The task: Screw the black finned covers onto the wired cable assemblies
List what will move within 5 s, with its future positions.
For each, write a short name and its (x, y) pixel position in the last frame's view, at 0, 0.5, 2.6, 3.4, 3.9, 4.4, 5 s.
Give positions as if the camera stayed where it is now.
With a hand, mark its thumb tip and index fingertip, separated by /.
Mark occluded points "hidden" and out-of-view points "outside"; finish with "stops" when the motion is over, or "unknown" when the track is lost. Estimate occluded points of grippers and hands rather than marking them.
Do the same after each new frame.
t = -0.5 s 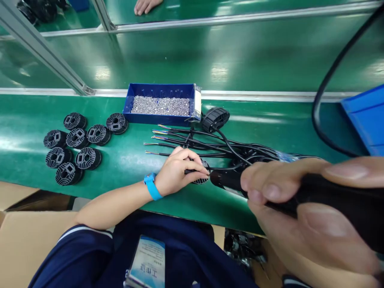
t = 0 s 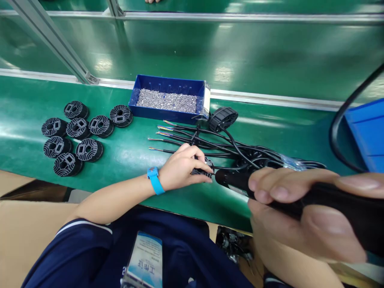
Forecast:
black electric screwdriver: (314, 187) (302, 173) hidden hidden hidden hidden hidden
left hand: (213, 183)/(212, 173) (210, 190)/(211, 165) (178, 99)/(179, 97) (201, 122)/(197, 118) (215, 152)/(209, 145) (212, 154)/(210, 151) (212, 156)/(208, 151)

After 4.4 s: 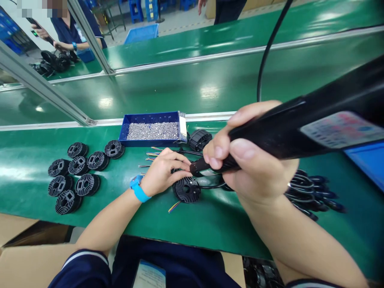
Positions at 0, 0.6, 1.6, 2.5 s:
black electric screwdriver: (288, 132) (260, 141) (246, 149) (234, 154)
left hand: (193, 175)/(192, 172) (194, 177)/(190, 173) (197, 198)/(198, 181) (199, 212)/(197, 172)
right hand: (226, 145)/(236, 121) (237, 138)/(249, 118) (214, 154)/(219, 140) (201, 163)/(204, 153)

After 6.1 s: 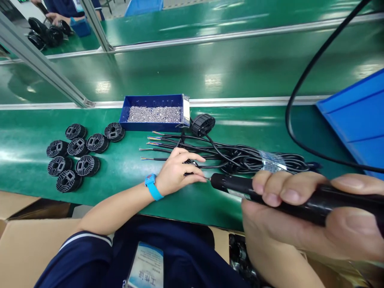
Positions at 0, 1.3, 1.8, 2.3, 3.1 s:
black electric screwdriver: hidden outside hidden (344, 223) (272, 136)

